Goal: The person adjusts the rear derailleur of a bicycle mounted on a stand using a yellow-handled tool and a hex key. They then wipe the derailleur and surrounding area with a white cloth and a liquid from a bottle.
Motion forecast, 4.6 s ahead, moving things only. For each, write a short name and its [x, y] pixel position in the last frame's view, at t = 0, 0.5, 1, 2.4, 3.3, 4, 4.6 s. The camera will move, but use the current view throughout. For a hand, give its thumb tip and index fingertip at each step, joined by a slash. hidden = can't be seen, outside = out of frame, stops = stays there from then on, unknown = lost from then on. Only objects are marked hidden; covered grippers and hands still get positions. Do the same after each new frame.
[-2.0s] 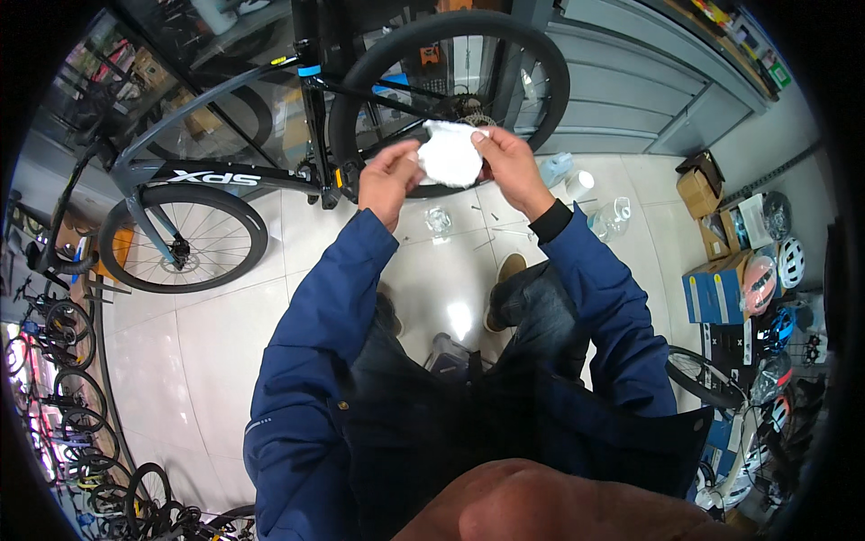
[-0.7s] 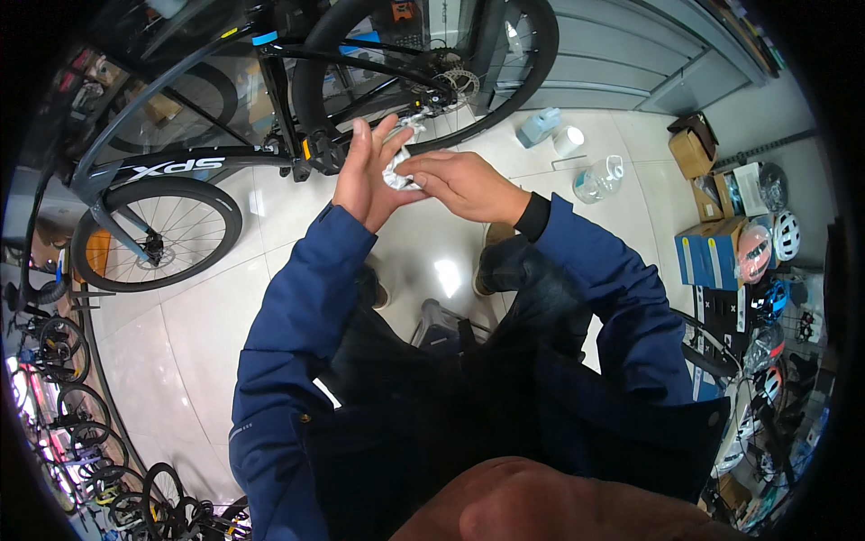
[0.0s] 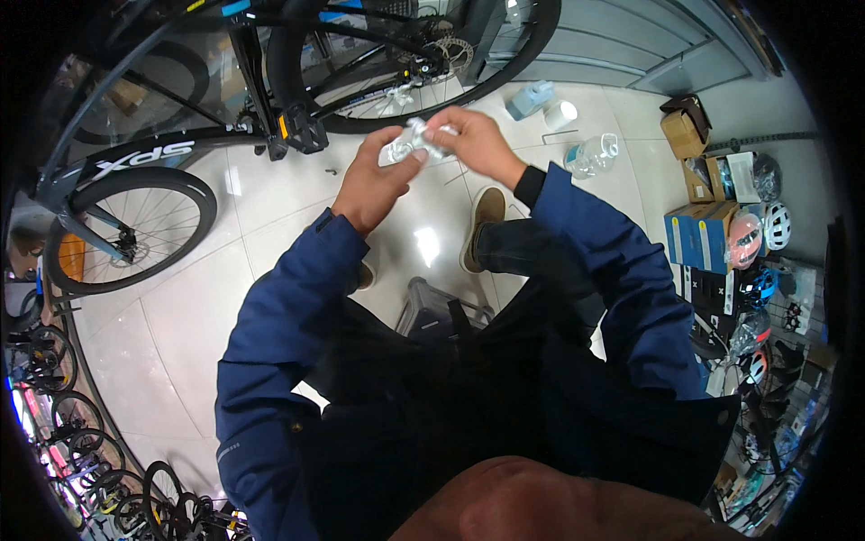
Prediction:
white wiping cloth: [409, 142] [414, 82] [406, 83] [420, 94] [431, 81] [402, 83] [426, 94]
left hand: [417, 150]/[404, 138] [418, 221]/[406, 188] [414, 233]/[401, 202] [407, 235]/[397, 203] [407, 236]/[397, 205] [404, 238]/[392, 207] [399, 234]/[386, 206]
right hand: [429, 136]/[429, 131] [414, 84]/[419, 70] [417, 74]/[419, 66] [428, 89]/[425, 93] [432, 91]/[436, 82] [413, 97]/[407, 83] [426, 97]/[427, 91]

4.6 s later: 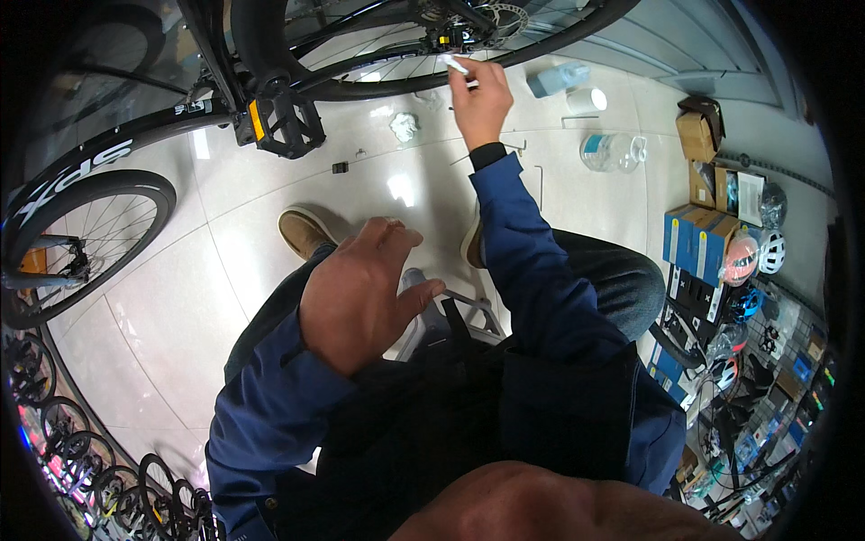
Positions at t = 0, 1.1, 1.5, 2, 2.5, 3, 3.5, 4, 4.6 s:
white wiping cloth: [456, 65] [462, 40] [466, 51] [462, 63] [428, 54] [454, 64] [439, 65] [429, 66] [432, 126]
left hand: [432, 288]/[412, 241] [426, 281]/[405, 241] [426, 281]/[406, 241] [425, 275]/[403, 235] [418, 273]/[396, 235] [424, 272]/[401, 234] [423, 275]/[400, 235] [418, 277]/[395, 236] [400, 215]/[373, 155]
right hand: [454, 69]/[457, 62] [450, 49]/[448, 39] [464, 54]/[468, 42] [457, 62]/[462, 55] [431, 52]/[443, 59] [448, 61]/[460, 61] [442, 58]/[450, 62] [446, 56]/[448, 60] [436, 109]/[423, 93]

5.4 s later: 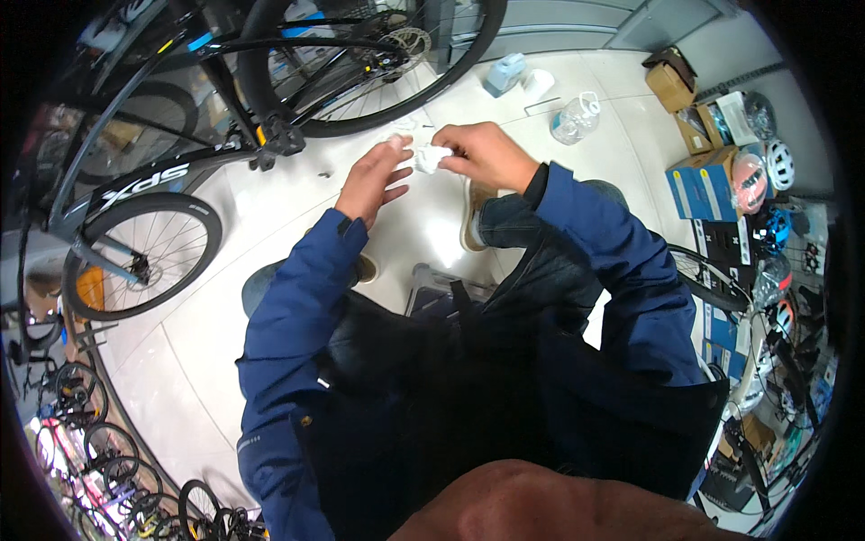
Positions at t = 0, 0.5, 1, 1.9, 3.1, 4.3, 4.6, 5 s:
white wiping cloth: [430, 158] [433, 196] [430, 188] [316, 181] [315, 215] [355, 171] [359, 225] [352, 175]
left hand: [390, 139]/[409, 147] [269, 173]/[338, 133] [299, 197]/[329, 193] [315, 184]/[323, 179] [287, 188]/[336, 158] [283, 208]/[355, 169] [338, 197]/[366, 204] [310, 191]/[364, 172]
right hand: [443, 166]/[435, 137] [453, 100]/[453, 80] [442, 185]/[439, 185] [353, 155]/[348, 159] [346, 204]/[340, 189] [383, 142]/[368, 149] [360, 216]/[354, 208] [369, 167]/[364, 168]

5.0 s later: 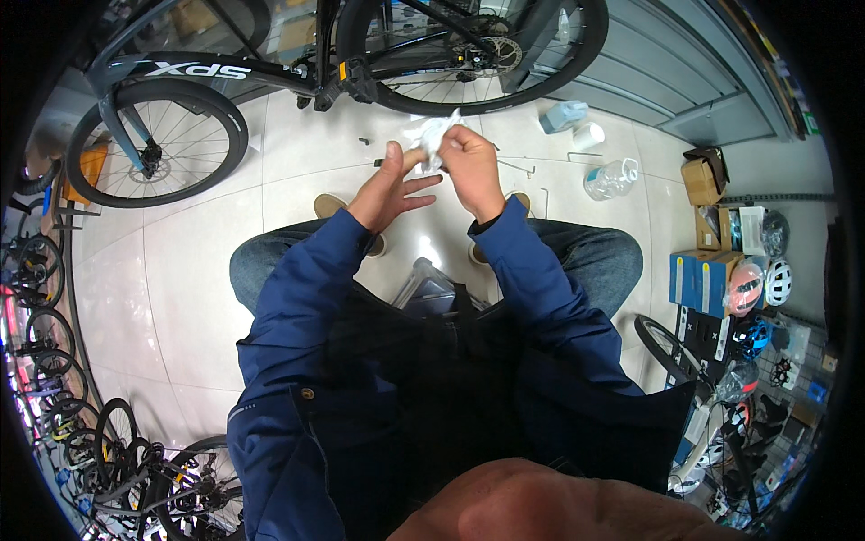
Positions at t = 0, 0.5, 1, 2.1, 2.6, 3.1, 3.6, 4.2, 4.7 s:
white wiping cloth: [432, 138] [395, 175] [394, 179] [431, 186] [441, 136] [425, 143] [437, 139] [437, 162] [433, 169]
left hand: [379, 137]/[426, 146] [349, 128]/[408, 122] [364, 131]/[412, 126] [351, 141]/[356, 122] [249, 149]/[281, 141] [251, 133]/[283, 134] [253, 135]/[282, 134] [248, 135]/[278, 137] [248, 135]/[275, 137]
right hand: [436, 142]/[430, 141] [404, 180]/[401, 169] [400, 179]/[398, 169] [435, 178]/[434, 177] [439, 141]/[439, 135] [425, 149]/[423, 144] [446, 148]/[441, 145] [440, 170]/[436, 161] [436, 176]/[434, 172]

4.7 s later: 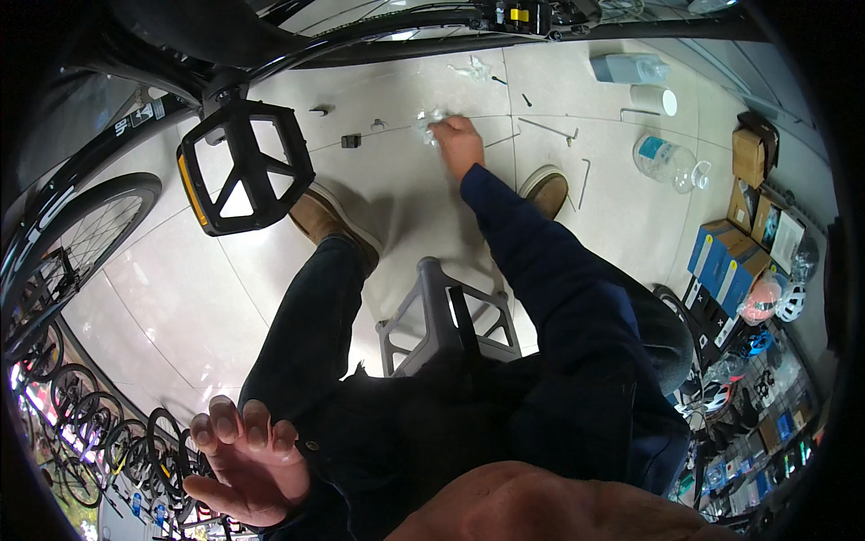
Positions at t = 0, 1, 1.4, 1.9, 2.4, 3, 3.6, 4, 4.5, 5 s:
white wiping cloth: [430, 126] [431, 139] [435, 119] [408, 95] [416, 75] [402, 91] [394, 128] [384, 142] [446, 133] [448, 157]
right hand: [436, 136]/[432, 130] [433, 137]/[430, 127] [452, 115]/[444, 105] [424, 110]/[414, 99] [429, 82]/[419, 70] [417, 93]/[408, 88] [401, 126]/[395, 123] [396, 143]/[387, 140] [464, 128]/[458, 121] [452, 159]/[449, 152]

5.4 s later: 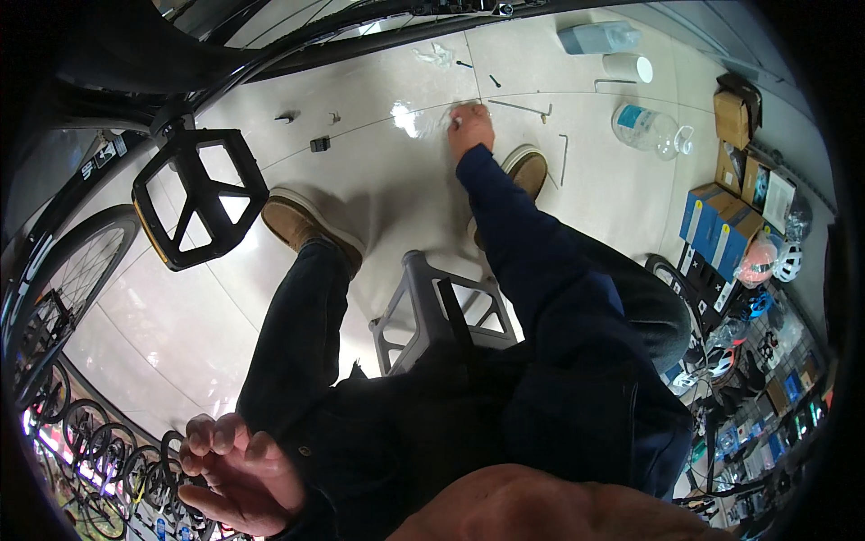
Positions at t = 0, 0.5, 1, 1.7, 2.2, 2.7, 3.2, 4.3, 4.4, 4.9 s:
white wiping cloth: [449, 120] [425, 52] [411, 68] [374, 62] [381, 61] [387, 74] [367, 78] [434, 134] [453, 126] [454, 119]
left hand: [187, 496]/[192, 469] [190, 495]/[199, 474] [189, 496]/[203, 475] [189, 496]/[206, 477] [185, 494]/[201, 477] [185, 490]/[202, 472] [181, 488]/[201, 472] [185, 493]/[202, 471] [187, 493]/[204, 471] [209, 484]/[223, 449]
right hand: [449, 123]/[450, 116] [430, 58]/[431, 48] [416, 68]/[415, 57] [379, 69]/[376, 64] [384, 70]/[377, 60] [399, 86]/[389, 77] [374, 86]/[370, 82] [435, 133]/[437, 131] [445, 129]/[446, 126] [543, 112]/[534, 84]

